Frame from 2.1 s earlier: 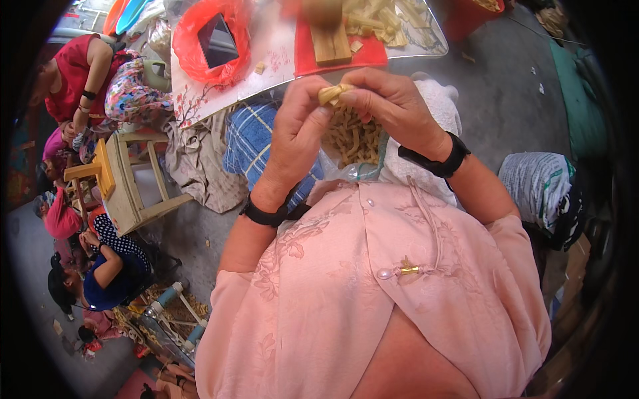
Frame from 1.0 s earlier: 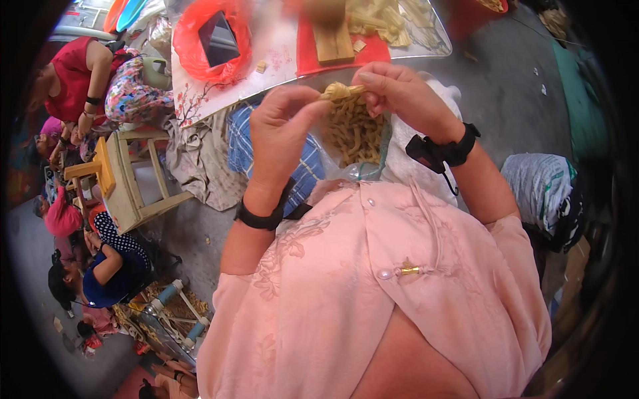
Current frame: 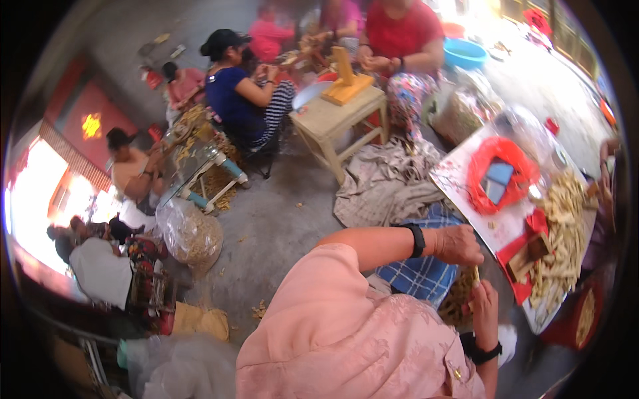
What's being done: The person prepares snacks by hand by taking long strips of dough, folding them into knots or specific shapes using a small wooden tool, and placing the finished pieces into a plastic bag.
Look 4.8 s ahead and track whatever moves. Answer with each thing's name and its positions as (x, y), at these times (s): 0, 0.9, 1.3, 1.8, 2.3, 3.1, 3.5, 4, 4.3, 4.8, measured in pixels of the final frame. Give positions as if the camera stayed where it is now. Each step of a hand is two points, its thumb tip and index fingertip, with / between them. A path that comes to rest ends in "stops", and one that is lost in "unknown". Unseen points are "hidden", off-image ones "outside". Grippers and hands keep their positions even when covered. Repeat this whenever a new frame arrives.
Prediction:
short knotted yellow dough strip: (476, 274) (522, 257) (521, 254) (515, 274) (502, 275) (479, 277) (481, 274) (483, 271) (485, 274) (477, 279)
small yellow dough knot: hidden hidden hidden (503, 248) (490, 246) hidden hidden hidden hidden hidden
left hand: (470, 261)/(468, 258) (517, 249)/(517, 249) (517, 245)/(516, 246) (507, 238)/(510, 249) (505, 260)/(503, 262) (477, 279)/(479, 279) (450, 310)/(449, 299) (493, 265)/(492, 268) (496, 261)/(492, 276) (495, 254)/(484, 270)
right hand: (480, 282)/(473, 294) (529, 263)/(524, 267) (528, 258)/(524, 260) (533, 272)/(517, 266) (509, 272)/(502, 267) (493, 280)/(480, 284) (460, 308)/(454, 317) (493, 280)/(478, 283) (485, 282)/(473, 286) (465, 292)/(459, 298)

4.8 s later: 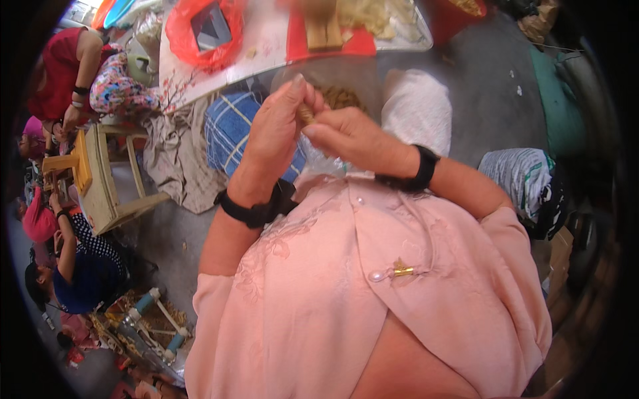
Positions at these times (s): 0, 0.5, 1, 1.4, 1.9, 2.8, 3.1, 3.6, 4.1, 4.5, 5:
long yellow dough strip: hidden hidden hidden hidden (302, 118) (314, 102) (309, 112) (334, 87) (314, 78) (324, 75) (314, 66)
left hand: (285, 77)/(297, 101) (218, 96)/(217, 93) (239, 110)/(236, 107) (246, 109)/(241, 110) (304, 126)/(304, 107) (279, 96)/(304, 114) (288, 101)/(295, 87) (312, 72)/(321, 46) (310, 70)/(329, 71) (323, 87)/(330, 79) (305, 69)/(314, 61)
right hand: (314, 140)/(320, 146) (342, 141)/(347, 140) (326, 132)/(325, 129) (310, 133)/(314, 132) (312, 137)/(310, 135) (356, 125)/(349, 123) (338, 88)/(337, 86) (326, 75)/(319, 68) (322, 86)/(314, 85) (325, 56)/(320, 63) (329, 71)/(332, 70)

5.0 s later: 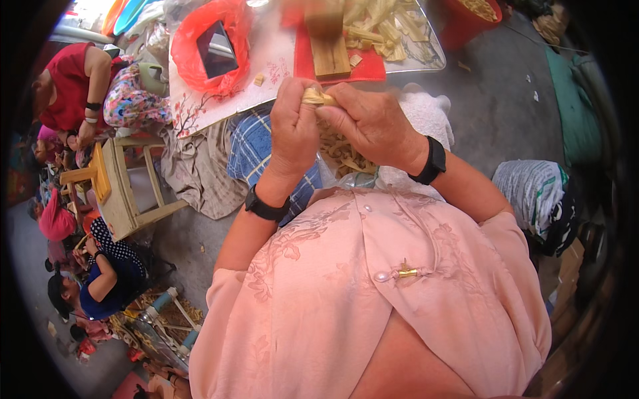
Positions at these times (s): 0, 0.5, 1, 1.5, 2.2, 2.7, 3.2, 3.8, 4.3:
long yellow dough strip: (318, 97) (324, 85) (331, 83) (324, 108) (331, 51) (331, 63) (330, 96) (315, 90) (319, 86)
left hand: (309, 98)/(318, 90) (318, 92)/(322, 81) (310, 96)/(308, 79) (309, 105)/(308, 101) (317, 52)/(318, 52) (327, 86)/(328, 90) (331, 97)/(344, 97) (308, 84)/(318, 82) (313, 88)/(324, 80)
right hand: (331, 106)/(335, 103) (336, 87)/(327, 91) (363, 62)/(361, 74) (331, 110)/(329, 112) (343, 47)/(350, 56) (342, 67)/(344, 68) (327, 84)/(326, 89) (340, 86)/(335, 81) (327, 123)/(327, 119)

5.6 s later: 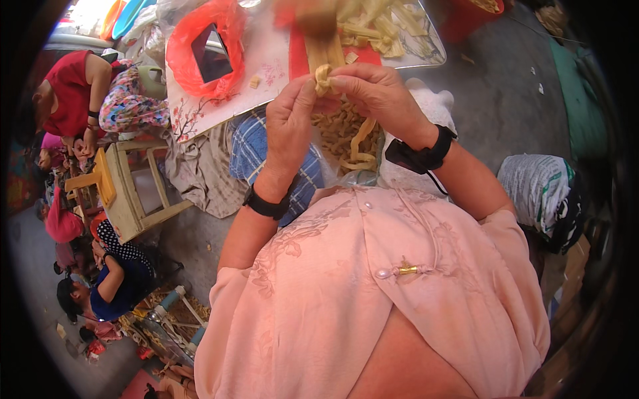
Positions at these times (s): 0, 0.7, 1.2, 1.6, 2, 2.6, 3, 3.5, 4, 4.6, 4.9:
long yellow dough strip: (323, 80) (334, 82) (324, 62) (321, 44) (328, 61) (332, 100) (315, 87) (325, 83) (336, 73) (322, 78) (325, 52)
left hand: (321, 86)/(327, 78) (327, 102)/(330, 78) (311, 68)/(313, 62) (307, 47)/(309, 47) (327, 89)/(333, 96) (337, 109)/(346, 112) (310, 91)/(316, 78) (324, 85)/(328, 73) (318, 83)/(315, 66) (310, 80)/(311, 71) (310, 55)/(315, 54)
right hand: (338, 82)/(328, 86) (340, 80)/(343, 88) (339, 65)/(342, 74) (336, 44)/(339, 50) (342, 68)/(343, 65) (327, 80)/(330, 86) (325, 90)/(321, 91) (339, 84)/(329, 86) (356, 58)/(355, 71) (331, 83)/(336, 95) (340, 48)/(345, 59)

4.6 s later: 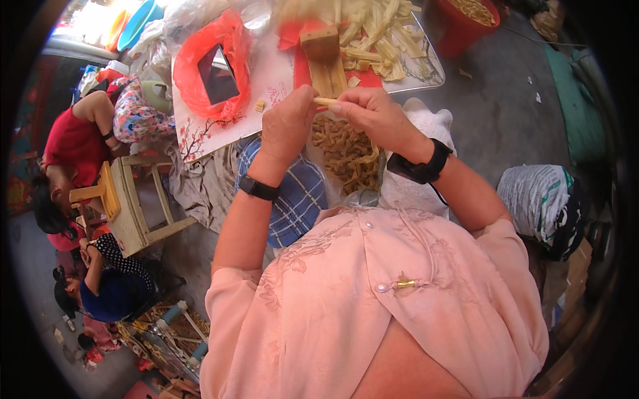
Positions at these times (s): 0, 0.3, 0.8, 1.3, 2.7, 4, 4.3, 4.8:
long yellow dough strip: (326, 102) (327, 76) (384, 142) (325, 124) (334, 119) (329, 116) (330, 83) (326, 67)
left hand: (313, 104)/(315, 94) (314, 79)/(318, 78) (308, 96)/(300, 95) (327, 131)/(347, 131) (322, 114)/(327, 103) (315, 118)/(320, 105) (312, 88)/(319, 81) (310, 73)/(311, 70)
right hand: (334, 107)/(339, 119) (342, 72)/(347, 82) (349, 77)/(355, 84) (335, 129)/(329, 128) (344, 129)/(332, 123) (338, 115)/(341, 129) (346, 82)/(347, 91) (339, 65)/(344, 73)

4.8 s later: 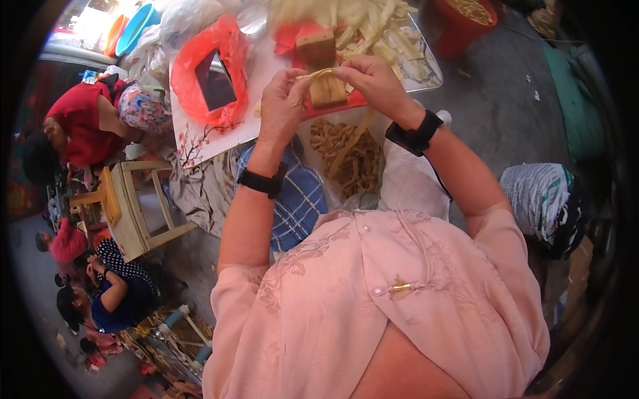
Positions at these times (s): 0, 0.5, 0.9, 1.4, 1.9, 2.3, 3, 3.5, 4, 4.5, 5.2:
long yellow dough strip: (323, 73) (338, 91) (399, 117) (349, 136) (371, 139) (322, 173) (330, 143) (323, 140) (337, 117) (351, 188) (325, 101)
left hand: (306, 79)/(307, 75) (313, 119)/(308, 106) (359, 172)/(352, 172) (308, 137)/(320, 163) (351, 169)/(348, 170) (317, 126)/(333, 126) (316, 135)/(328, 122) (317, 130)/(324, 120) (303, 121)/(304, 116) (342, 180)/(331, 174) (306, 101)/(312, 96)
right hand: (335, 70)/(340, 78) (347, 94)/(350, 96) (489, 51)/(451, 36) (481, 85)/(436, 90) (369, 120)/(362, 110) (336, 173)/(334, 168) (337, 134)/(330, 139) (341, 148)/(329, 148) (380, 92)/(368, 115) (343, 168)/(347, 165) (341, 102)/(344, 107)

